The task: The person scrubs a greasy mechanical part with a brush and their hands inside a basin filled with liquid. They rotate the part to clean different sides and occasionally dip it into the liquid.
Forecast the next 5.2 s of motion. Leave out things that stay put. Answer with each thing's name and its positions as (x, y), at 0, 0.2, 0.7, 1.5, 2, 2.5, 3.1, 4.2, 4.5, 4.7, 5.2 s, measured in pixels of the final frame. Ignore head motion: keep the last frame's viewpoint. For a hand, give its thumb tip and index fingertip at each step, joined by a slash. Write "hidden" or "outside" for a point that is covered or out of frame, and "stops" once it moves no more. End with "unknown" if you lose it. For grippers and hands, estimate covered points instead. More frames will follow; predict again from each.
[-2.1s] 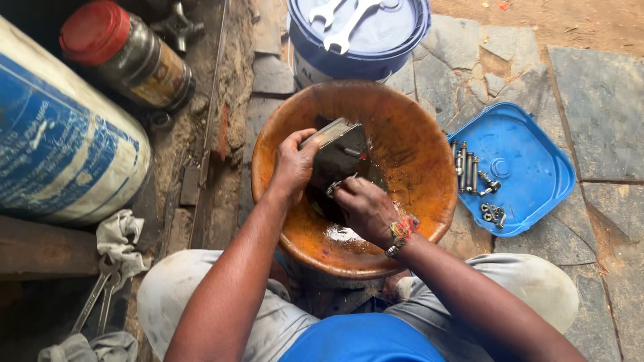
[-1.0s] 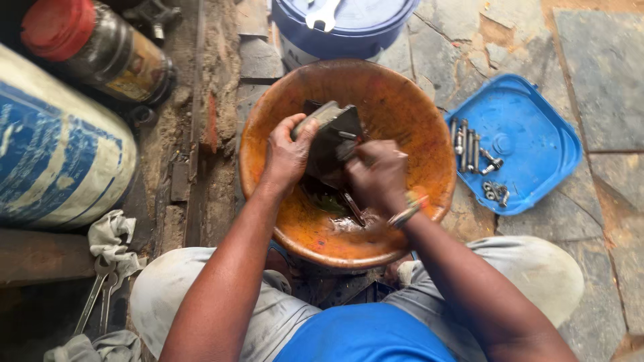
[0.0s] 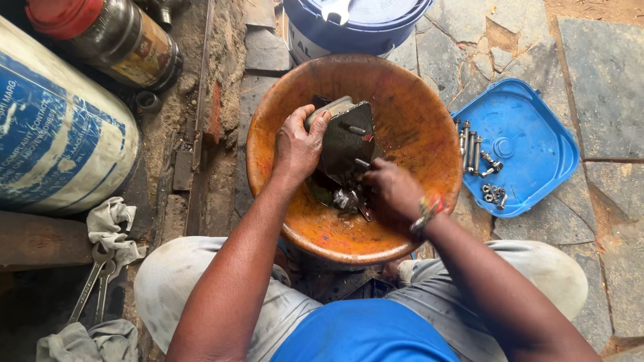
small oil-soaked scrubbing rag: (349, 196) (389, 141) (376, 134) (380, 140) (379, 140) (378, 142) (380, 140) (384, 167) (392, 162) (389, 173) (389, 173)
left hand: (327, 114)/(309, 109) (326, 113)/(309, 106) (328, 118)/(311, 111) (328, 120)/(311, 112) (325, 117)/(308, 110) (328, 119)/(309, 111) (325, 117)/(310, 110) (336, 120)/(322, 105) (309, 137)/(305, 131) (219, 126)/(204, 120) (175, 113)/(154, 106)
right hand: (381, 174)/(366, 172) (394, 143)/(397, 137) (374, 145)/(385, 143) (370, 138)/(371, 135) (368, 138)/(373, 132) (370, 135)/(373, 133) (373, 137)/(375, 133) (385, 160)/(387, 142) (387, 175)/(389, 141) (392, 187)/(392, 156) (386, 191)/(384, 161)

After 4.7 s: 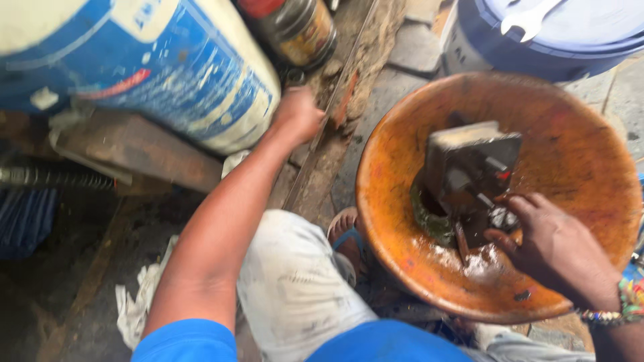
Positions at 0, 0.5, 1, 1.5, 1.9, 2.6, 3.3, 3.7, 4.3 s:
small metal ring: hidden hidden hidden hidden hidden hidden (273, 116) (273, 116) (278, 98)
left hand: (323, 113)/(311, 103) (288, 89)/(272, 79) (298, 77)/(283, 71) (275, 93)/(274, 91) (281, 89)/(278, 83) (272, 77)/(271, 69) (270, 80)/(276, 74) (274, 74)/(270, 70) (279, 103)/(281, 83)
right hand: (487, 234)/(500, 199) (478, 235)/(488, 200) (473, 237)/(482, 202) (478, 238)/(488, 206) (476, 239)/(485, 204) (480, 240)/(490, 209) (478, 244)/(487, 218) (478, 244)/(487, 218) (478, 234)/(485, 204)

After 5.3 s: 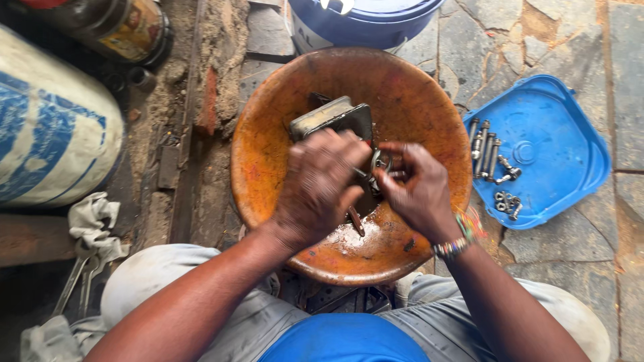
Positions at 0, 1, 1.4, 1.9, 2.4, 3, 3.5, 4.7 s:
small metal ring: (378, 161) (370, 145) (370, 147) (383, 152) (376, 152) (379, 150) (374, 145) (379, 151)
left hand: (357, 194)/(360, 144) (335, 172)/(324, 114) stops
right hand: (377, 175)/(382, 152) (363, 156)/(372, 134) (365, 154)/(374, 133) (378, 144)/(379, 138) (370, 145)/(375, 147) (370, 146)/(380, 148) (375, 142)/(385, 145) (374, 146)/(386, 153)

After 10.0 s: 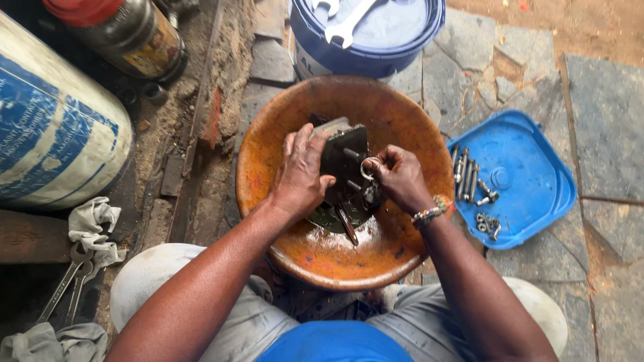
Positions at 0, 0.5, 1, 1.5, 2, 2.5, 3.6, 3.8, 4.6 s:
small metal ring: (370, 168) (369, 172) (378, 166) (364, 161) (369, 161) (384, 159) (385, 163) (386, 137) (138, 93)
left hand: (333, 182)/(325, 134) (331, 182)/(324, 134) (330, 180)/(322, 131) (330, 181)/(323, 132) (330, 181)/(323, 133) (330, 181)/(322, 132) (331, 183)/(325, 130) (341, 176)/(329, 128) (155, 97)/(145, 97)
right hand: (370, 165)/(378, 171) (365, 162)/(376, 167) (370, 156)/(382, 162) (368, 157)/(377, 163) (369, 152)/(379, 158) (374, 154)/(384, 162) (384, 155)/(388, 158) (393, 137)/(394, 135) (397, 173)/(403, 165)

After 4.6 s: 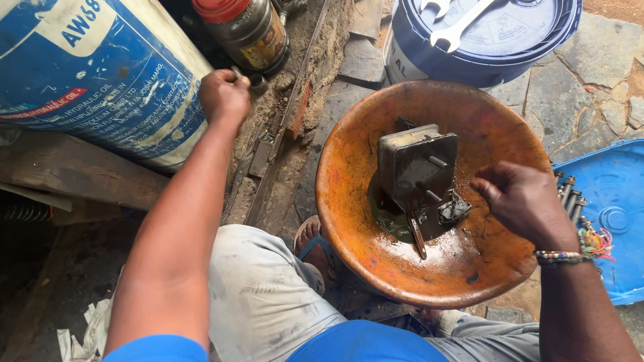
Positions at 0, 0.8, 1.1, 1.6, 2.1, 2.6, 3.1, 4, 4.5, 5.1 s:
dark metal mount with two studs: (418, 169) (422, 163) (424, 161) (423, 165) (423, 166) (421, 166) (415, 162) (423, 170) (432, 176) (437, 174)
small oil-soaked scrubbing rag: (454, 210) (473, 195) (483, 167) (488, 175) (472, 202) (469, 194) (440, 198) (432, 147) (435, 147) (432, 153)
left hand: (250, 79)/(241, 79) (411, 188)/(427, 129) (410, 189)/(433, 133) (409, 190)/(432, 133) (411, 181)/(423, 134) (412, 166)/(414, 130) (432, 147)/(410, 123) (423, 201)/(433, 124) (421, 199)/(438, 125) (422, 197)/(439, 120)
right hand: (475, 186)/(482, 178) (464, 194)/(459, 179) (457, 179)/(460, 174) (452, 180)/(463, 168) (466, 197)/(464, 192) (459, 203)/(455, 193) (427, 228)/(423, 208) (451, 153)/(452, 145) (454, 159)/(458, 153) (464, 168)/(466, 147)

